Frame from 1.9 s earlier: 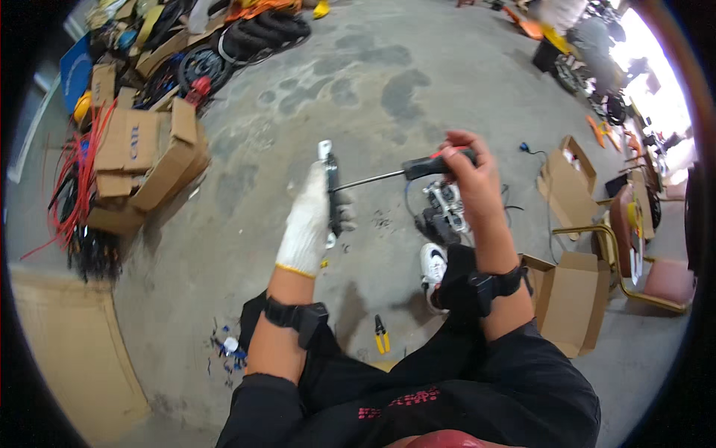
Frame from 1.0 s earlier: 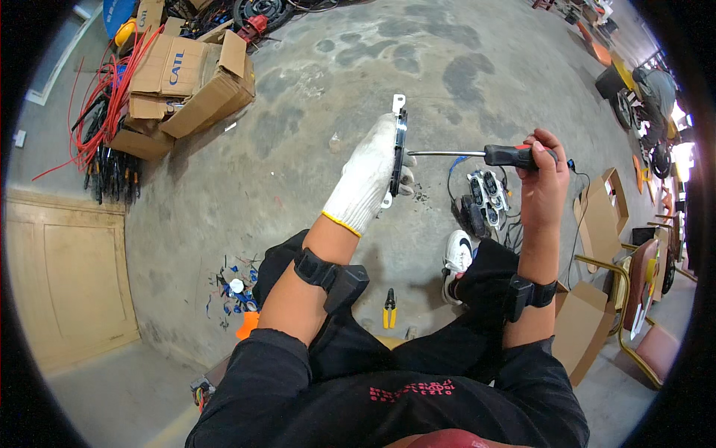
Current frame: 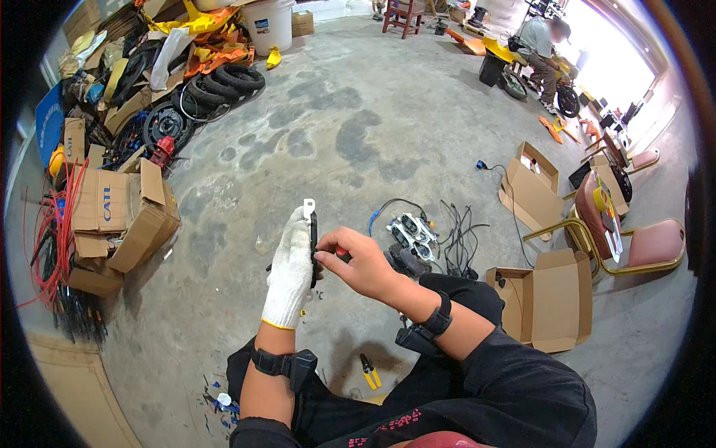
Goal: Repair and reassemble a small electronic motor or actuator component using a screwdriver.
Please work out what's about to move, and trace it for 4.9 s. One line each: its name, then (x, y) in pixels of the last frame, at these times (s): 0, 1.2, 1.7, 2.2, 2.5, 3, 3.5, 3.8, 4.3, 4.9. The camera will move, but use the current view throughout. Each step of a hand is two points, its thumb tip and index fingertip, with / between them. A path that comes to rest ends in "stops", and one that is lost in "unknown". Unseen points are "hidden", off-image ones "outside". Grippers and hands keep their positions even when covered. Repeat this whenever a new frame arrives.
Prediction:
black oblong component with metal bracket and cable: (313, 244) (322, 243) (270, 240) (254, 255) (253, 255) (257, 254) (279, 256) (297, 263) (309, 258) (295, 243)
screwdriver with black and red handle: (340, 253) (357, 248) (390, 293) (387, 302) (380, 285) (382, 300) (390, 196) (370, 201) (365, 204) (352, 204)
left hand: (298, 223)/(302, 213) (304, 221)/(309, 215) (238, 221)/(262, 225) (215, 240)/(241, 240) (214, 237)/(241, 236) (223, 235)/(255, 231) (239, 224)/(273, 218) (265, 223)/(300, 226) (279, 215)/(314, 216) (266, 202)/(282, 197)
right hand: (321, 258)/(321, 247) (336, 250)/(339, 243) (375, 270)/(377, 274) (378, 294)/(379, 293) (372, 272)/(373, 276) (383, 270)/(386, 274) (424, 149)/(423, 158) (412, 165)/(410, 175) (417, 162)/(413, 173) (392, 161)/(380, 183)

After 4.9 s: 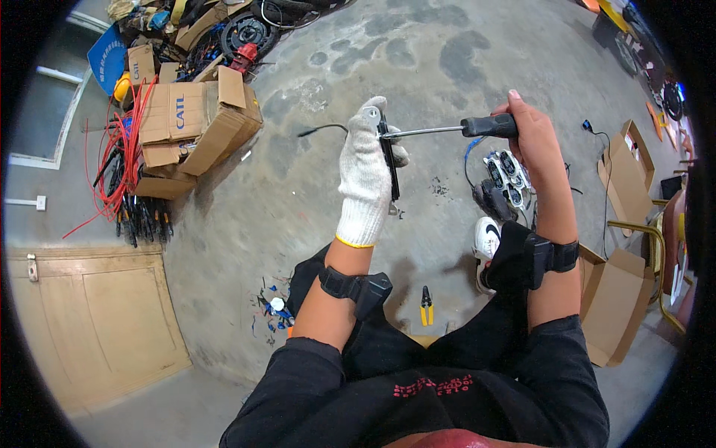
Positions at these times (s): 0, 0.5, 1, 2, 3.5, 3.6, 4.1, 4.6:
black oblong component with metal bracket and cable: (389, 159) (391, 164) (385, 164) (375, 168) stops
left hand: (361, 107)/(381, 105) (362, 113)/(387, 115) (352, 114)/(382, 113) (349, 118)/(373, 118) (349, 120)/(381, 122) stops
right hand: (514, 91)/(496, 111) (513, 95)/(499, 117) (501, 102)/(488, 113) (519, 100)/(507, 81) (505, 105)/(495, 96) (517, 104)/(506, 84) (513, 102)/(502, 92) (497, 117)/(492, 115)

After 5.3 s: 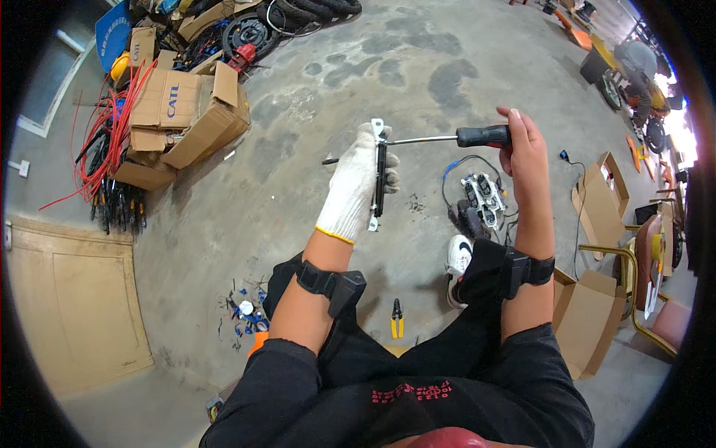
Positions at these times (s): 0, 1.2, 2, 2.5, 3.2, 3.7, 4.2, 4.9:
black oblong component with metal bracket and cable: (380, 175) (375, 176) (374, 177) (378, 181) (388, 181) (399, 185) (399, 194) (400, 193)
screwdriver with black and red handle: (456, 137) (447, 140) (446, 139) (445, 140) (466, 135) (451, 187) (424, 170) (427, 170)
left hand: (360, 125)/(388, 136) (359, 123)/(385, 135) (355, 122)/(385, 133) (362, 124)/(388, 140) (367, 125)/(394, 143) (391, 129)/(407, 146) (394, 133)/(415, 148) (399, 138)/(412, 148)
right hand: (506, 120)/(500, 105) (492, 119)/(490, 129) (493, 120)/(489, 112) (494, 123)/(491, 110) (514, 117)/(515, 108) (428, 150)/(431, 137) (401, 166)/(406, 152) (409, 166)/(413, 157)

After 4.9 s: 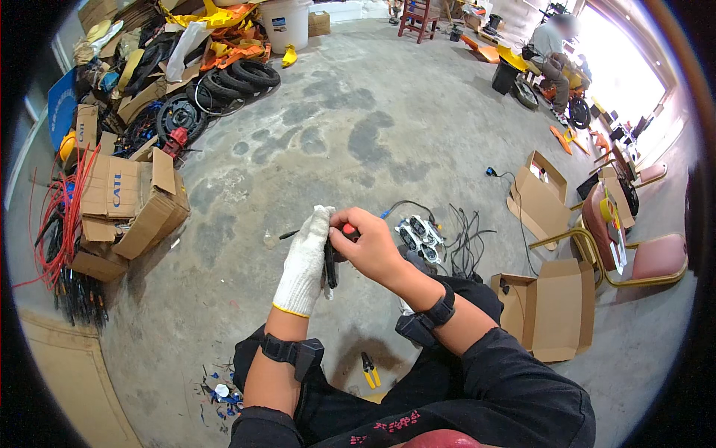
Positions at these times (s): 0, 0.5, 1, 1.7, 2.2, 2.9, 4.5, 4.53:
black oblong component with metal bracket and cable: (330, 258) (329, 257) (329, 257) (329, 258) (329, 258) (326, 259) (250, 287) (251, 287)
screwdriver with black and red handle: (349, 232) (348, 232) (348, 233) (348, 233) (348, 233) (348, 236) (377, 295) (378, 295)
left hand: (318, 209)/(334, 214) (317, 208)/(335, 213) (317, 208)/(335, 215) (317, 209)/(335, 216) (317, 209)/(334, 215) (318, 212)/(334, 221) (206, 236)/(228, 244) (207, 235)/(228, 243)
right hand: (331, 233)/(334, 223) (331, 232)/(334, 223) (332, 233)/(334, 226) (332, 235)/(334, 227) (331, 236)/(335, 229) (330, 240)/(334, 231) (373, 267)/(372, 272) (374, 269)/(373, 274)

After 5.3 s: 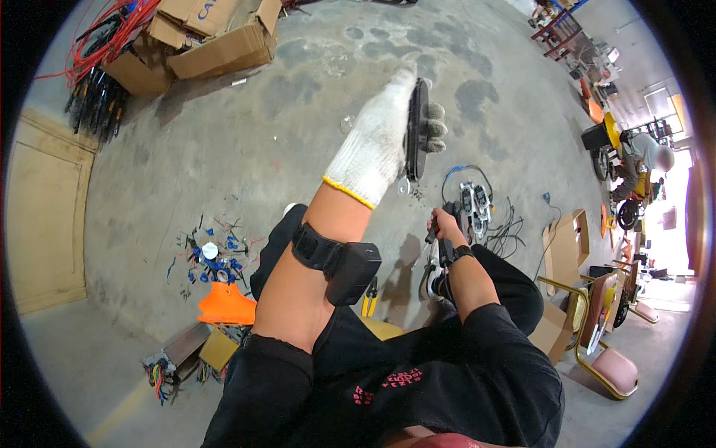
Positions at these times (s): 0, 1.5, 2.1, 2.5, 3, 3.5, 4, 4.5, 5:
black oblong component with metal bracket and cable: (416, 130) (457, 134) (468, 132) (471, 126) (469, 125) (465, 118) (441, 98) stops
screwdriver with black and red handle: (431, 236) (493, 200) (518, 135) (515, 132) (508, 131) (507, 131) (487, 125) (494, 123) (512, 123)
left hand: (405, 70)/(426, 92) (479, 149)/(475, 103) (489, 128)/(480, 96) (492, 126)/(482, 97) (489, 124)/(482, 97) (484, 123)/(480, 95) (449, 102)/(458, 78) (448, 101)/(456, 73) (450, 108)/(457, 82)
right hand: (434, 209)/(433, 215) (521, 159)/(517, 155) (556, 136)/(549, 141) (552, 135)/(545, 141) (544, 135)/(539, 140) (544, 136)/(538, 142) (532, 135)/(509, 144) (539, 135)/(523, 129) (556, 143)/(554, 125)

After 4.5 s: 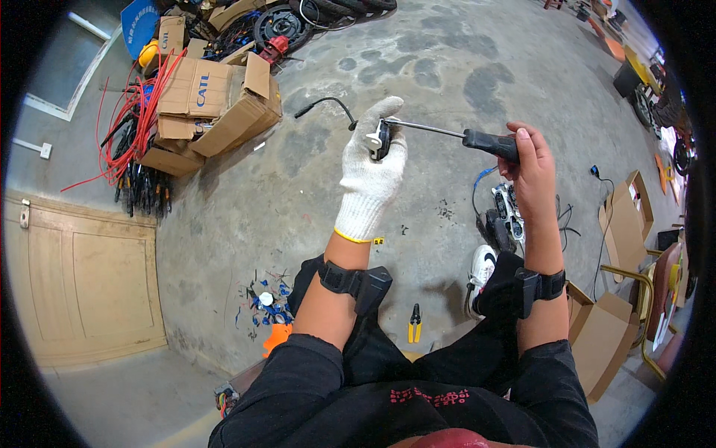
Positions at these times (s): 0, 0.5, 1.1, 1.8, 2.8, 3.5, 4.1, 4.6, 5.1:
left hand: (397, 136)/(391, 104) (403, 143)/(400, 110) (407, 143)/(401, 108) (402, 143)/(396, 108) (406, 146)/(402, 111) (408, 147)/(402, 112) (405, 145)/(397, 108) (403, 145)/(395, 108) (396, 148)/(393, 111)
right hand: (520, 130)/(504, 127) (534, 139)/(530, 112) (522, 130)/(524, 125) (519, 134)/(518, 130) (503, 134)/(493, 152) (506, 134)/(497, 141) (515, 130)/(516, 115) (514, 127)/(509, 117) (507, 131)/(504, 121)

